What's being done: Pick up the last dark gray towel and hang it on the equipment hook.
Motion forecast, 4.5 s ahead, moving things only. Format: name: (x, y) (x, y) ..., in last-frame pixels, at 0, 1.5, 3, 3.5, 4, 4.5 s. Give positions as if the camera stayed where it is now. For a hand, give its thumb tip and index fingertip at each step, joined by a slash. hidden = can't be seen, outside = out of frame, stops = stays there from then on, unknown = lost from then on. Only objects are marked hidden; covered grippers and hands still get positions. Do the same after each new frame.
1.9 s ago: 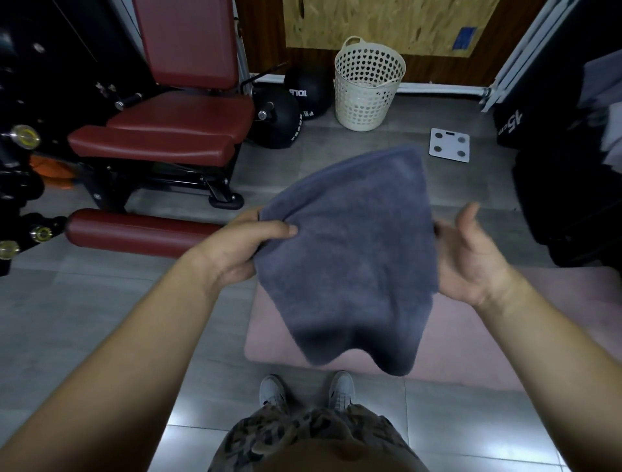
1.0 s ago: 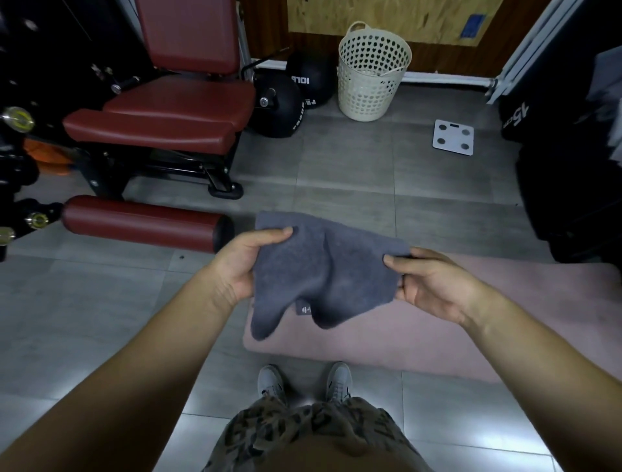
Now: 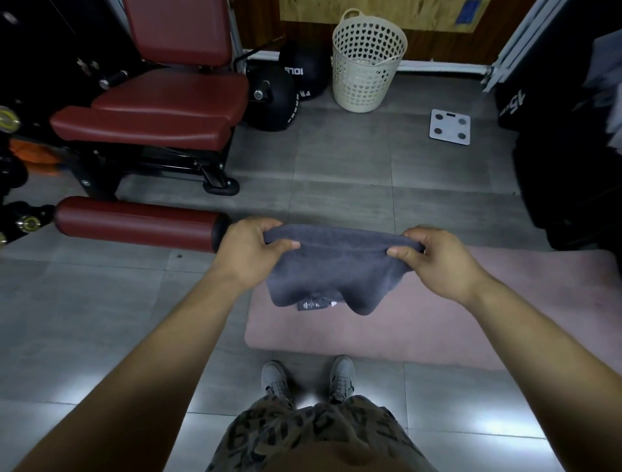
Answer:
dark gray towel: (340, 263) (565, 217) outside outside outside outside
left hand: (294, 241)/(282, 248) (610, 179)/(612, 181) outside outside outside outside
right hand: (390, 248)/(409, 262) outside outside outside outside outside

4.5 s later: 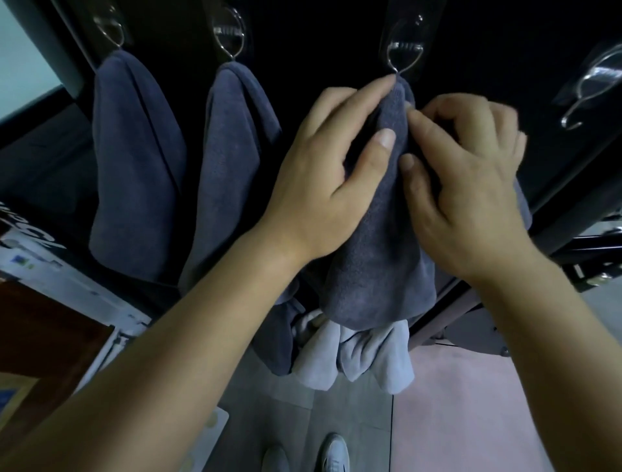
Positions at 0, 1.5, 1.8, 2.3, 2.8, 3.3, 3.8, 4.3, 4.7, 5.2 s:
dark gray towel: (384, 224) (364, 270) hidden hidden hidden hidden hidden hidden hidden hidden
left hand: (376, 130)/(373, 83) (495, 444)/(504, 412) outside outside unknown
right hand: (411, 151)/(407, 108) outside outside outside unknown

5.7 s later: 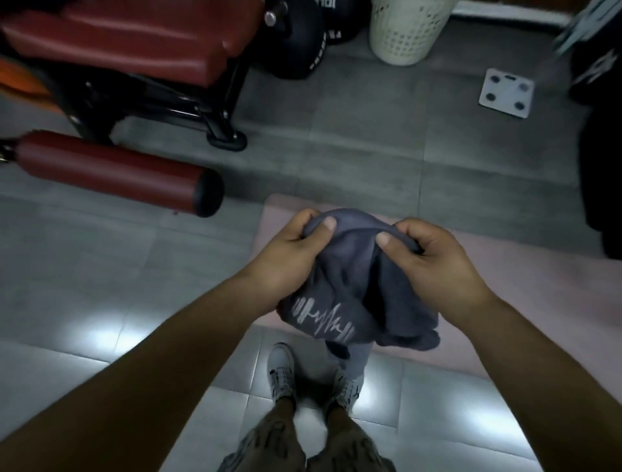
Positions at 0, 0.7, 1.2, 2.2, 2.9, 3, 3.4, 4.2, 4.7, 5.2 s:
dark gray towel with white logo: (355, 282) (358, 388) (364, 339) (383, 330) (371, 326) (377, 336) (347, 365) (366, 294) (381, 306) (332, 270)
left hand: (331, 220)/(330, 237) (375, 261)/(402, 296) (411, 330)/(396, 277) (418, 312)/(369, 247) (403, 372)/(377, 268) (408, 403)/(380, 284) (374, 238)/(360, 268) (359, 201)/(391, 224) (332, 185)/(335, 209) (324, 149)/(325, 135)
right hand: (379, 235)/(388, 253) (336, 337)/(338, 341) (400, 237)/(371, 256) (406, 254)/(385, 266) (410, 253)/(376, 280) (376, 274)/(361, 288) (350, 355)/(338, 346) (374, 264)/(377, 265) (425, 202)/(423, 223) (413, 283)/(425, 305)

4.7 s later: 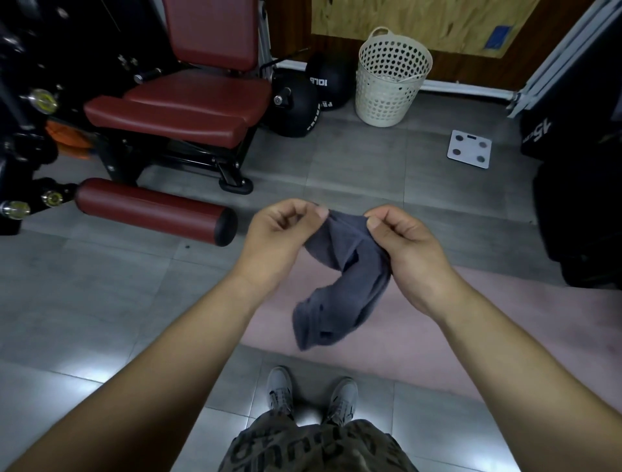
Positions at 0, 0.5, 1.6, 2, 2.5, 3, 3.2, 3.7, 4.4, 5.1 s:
dark gray towel with white logo: (350, 277) (323, 262) (333, 276) (377, 303) (359, 281) (377, 307) (358, 289) (385, 296) (357, 278) (377, 324)
left hand: (322, 211)/(323, 221) (318, 195)/(318, 190) (258, 194)/(254, 187) (379, 261)/(372, 262) (280, 213)/(278, 216) (368, 250)/(369, 251) (316, 214)/(311, 216) (372, 265)/(378, 260) (298, 222)/(296, 224) (373, 276)/(367, 277)
right hand: (365, 219)/(362, 227) (370, 269)/(378, 283) (398, 277)/(395, 290) (390, 259)/(391, 257) (410, 265)/(421, 279) (388, 239)/(393, 261) (410, 253)/(427, 275) (385, 250)/(381, 265) (417, 267)/(428, 277) (398, 266)/(392, 269)

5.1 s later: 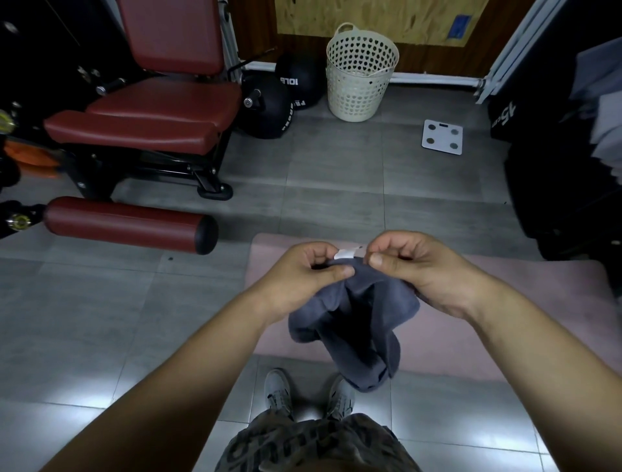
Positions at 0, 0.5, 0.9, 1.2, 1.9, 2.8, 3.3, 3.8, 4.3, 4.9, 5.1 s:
dark gray towel with white logo: (355, 316) (317, 316) (330, 299) (336, 321) (355, 292) (328, 277) (301, 248) (316, 281) (309, 259) (300, 265) (299, 275)
left hand: (348, 269)/(344, 271) (368, 288)/(348, 268) (347, 258)/(336, 260) (331, 258)/(330, 257) (335, 259)/(350, 255) (244, 188)/(251, 185) (208, 186)/(214, 182) (198, 202)/(205, 200) (186, 217)/(189, 212) (175, 220)/(177, 212) (163, 234)/(165, 228)
right hand: (368, 258)/(363, 260) (375, 247)/(363, 240) (357, 263)/(360, 262) (362, 259)/(363, 263) (350, 253)/(353, 251) (377, 278)/(396, 283) (387, 269)/(401, 273) (423, 292)/(427, 301) (440, 269)/(441, 268) (423, 264)/(441, 276) (423, 267)/(426, 267)

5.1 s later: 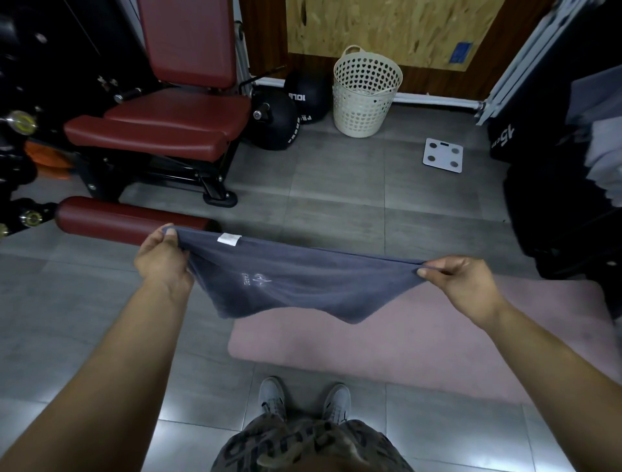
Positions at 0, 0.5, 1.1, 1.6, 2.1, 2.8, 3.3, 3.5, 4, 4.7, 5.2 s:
dark gray towel with white logo: (299, 275) (304, 275) (331, 292) (324, 308) (319, 273) (298, 261) (328, 266) (323, 284) (318, 276) (336, 297) (303, 290)
left hand: (174, 231)/(176, 225) (177, 237)/(179, 231) (314, 263)/(320, 262) (331, 284)/(335, 265) (302, 242)/(312, 235) (240, 214)/(252, 209) (274, 270)/(269, 214) (267, 277)/(272, 251) (278, 264)/(288, 249) (294, 294)/(304, 279) (266, 233)/(280, 243)
right hand: (418, 273)/(420, 272) (426, 252)/(427, 258) (349, 262)/(351, 272) (337, 270)/(330, 272) (368, 281)/(360, 256) (366, 257)/(375, 255) (370, 240)/(369, 226) (363, 277)/(359, 257) (386, 221)/(366, 235) (378, 246)/(361, 252) (360, 294)/(353, 275)

